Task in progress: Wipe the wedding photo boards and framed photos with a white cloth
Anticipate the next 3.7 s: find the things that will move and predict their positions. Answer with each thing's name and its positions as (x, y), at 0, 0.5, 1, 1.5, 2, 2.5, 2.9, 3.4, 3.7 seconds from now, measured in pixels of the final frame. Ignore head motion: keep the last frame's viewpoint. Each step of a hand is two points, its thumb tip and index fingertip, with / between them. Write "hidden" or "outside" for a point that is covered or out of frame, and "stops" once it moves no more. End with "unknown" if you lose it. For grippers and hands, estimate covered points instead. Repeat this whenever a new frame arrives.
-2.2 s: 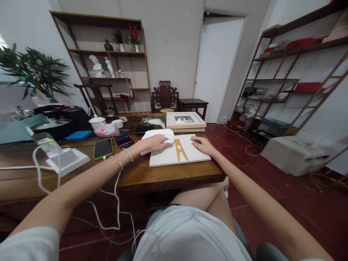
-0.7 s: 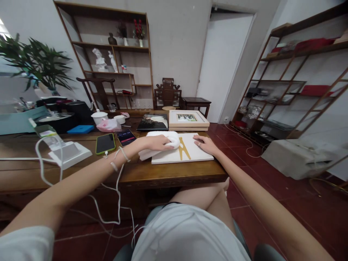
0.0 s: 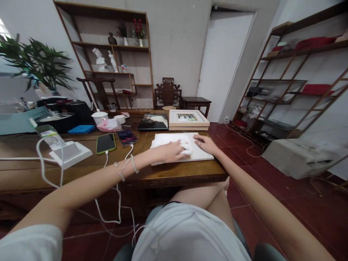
white cloth: (171, 146) (175, 149) (168, 137) (183, 140) (180, 136) (182, 142) (182, 138) (192, 141) (190, 152)
left hand: (187, 157)/(186, 158) (190, 164)/(191, 163) (186, 143)/(181, 143) (198, 155)/(194, 154) (194, 147)/(193, 143) (196, 158)/(195, 158) (196, 150)/(192, 148) (203, 158)/(199, 158) (182, 160)/(188, 168)

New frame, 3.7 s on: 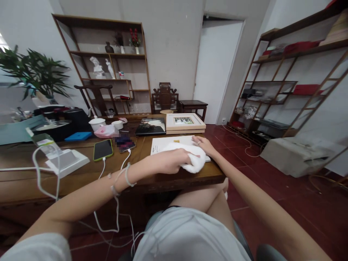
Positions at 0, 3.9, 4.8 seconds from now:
white cloth: (186, 155) (175, 156) (177, 151)
left hand: (178, 164)/(185, 171) (191, 172)/(190, 173) (194, 165)/(186, 166)

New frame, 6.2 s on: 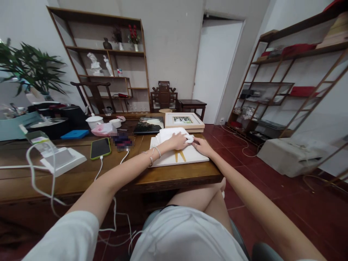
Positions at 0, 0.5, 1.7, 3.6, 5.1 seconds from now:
white cloth: (174, 136) (180, 150) (187, 160) (166, 152) (189, 149)
left hand: (189, 147)/(189, 142) (194, 164)/(191, 164) (187, 174)/(191, 179) (176, 167)/(180, 166) (200, 164)/(203, 165)
right hand: (189, 143)/(188, 139) (189, 142)/(188, 139) (191, 136)/(190, 134) (189, 142)/(188, 139) (198, 131)/(197, 130)

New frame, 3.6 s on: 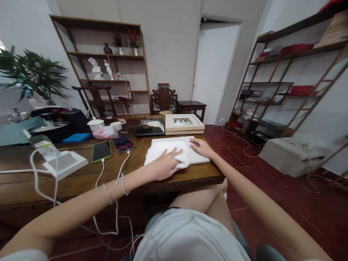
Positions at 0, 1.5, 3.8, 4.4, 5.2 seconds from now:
white cloth: (167, 154) (190, 151) (152, 153) (158, 154) (158, 154)
white wedding photo board: (181, 149) (175, 151) hidden (150, 117) (147, 119)
left hand: (177, 169)/(181, 168) (201, 166)/(204, 166) (163, 161)/(169, 157) (145, 120)/(145, 118) (139, 119)/(141, 120)
right hand: (190, 144)/(189, 140) (198, 133)/(198, 132) unknown

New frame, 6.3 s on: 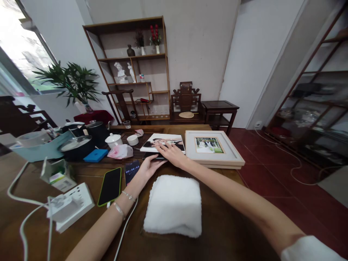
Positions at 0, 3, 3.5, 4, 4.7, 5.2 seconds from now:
white cloth: (174, 205) (174, 205) (195, 236) (251, 242) (321, 258) (246, 229)
white wedding photo board: (164, 143) (168, 150) stops
dark wedding photo board: (161, 157) hidden hidden (164, 221) (172, 221) (187, 232)
right hand: (165, 152)/(155, 147) (198, 165)/(193, 154) (205, 223)/(201, 200) (272, 253)/(274, 232) outside outside/(248, 231)

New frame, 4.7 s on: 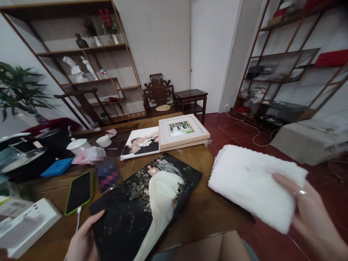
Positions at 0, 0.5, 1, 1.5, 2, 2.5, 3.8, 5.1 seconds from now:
white cloth: (254, 185) (208, 184) (213, 174) (211, 174) (196, 174) (197, 175) (193, 172) (201, 162)
dark wedding photo board: (148, 203) (160, 204) (169, 189) (171, 188) (168, 190) (168, 187) (172, 192) (176, 191)
left hand: (108, 216)/(112, 205) (137, 194)/(137, 186) (145, 190)/(141, 178) (151, 197)/(137, 182) (151, 199)/(139, 183) (151, 199)/(139, 183) (147, 203)/(146, 185) (146, 201)/(145, 184)
right hand: (274, 175)/(271, 167) (224, 207)/(206, 184) (234, 193)/(232, 179) (231, 195)/(229, 187) (204, 199)/(198, 193) (208, 200)/(197, 197) (203, 188)/(192, 191) (196, 178)/(193, 180)

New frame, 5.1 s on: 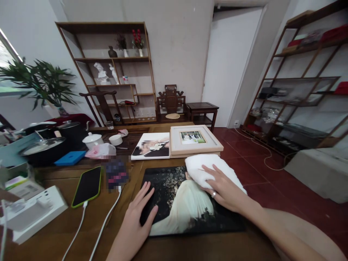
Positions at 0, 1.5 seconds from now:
white cloth: (213, 174) (206, 172)
right hand: (208, 190)/(205, 192) (198, 185)/(199, 186)

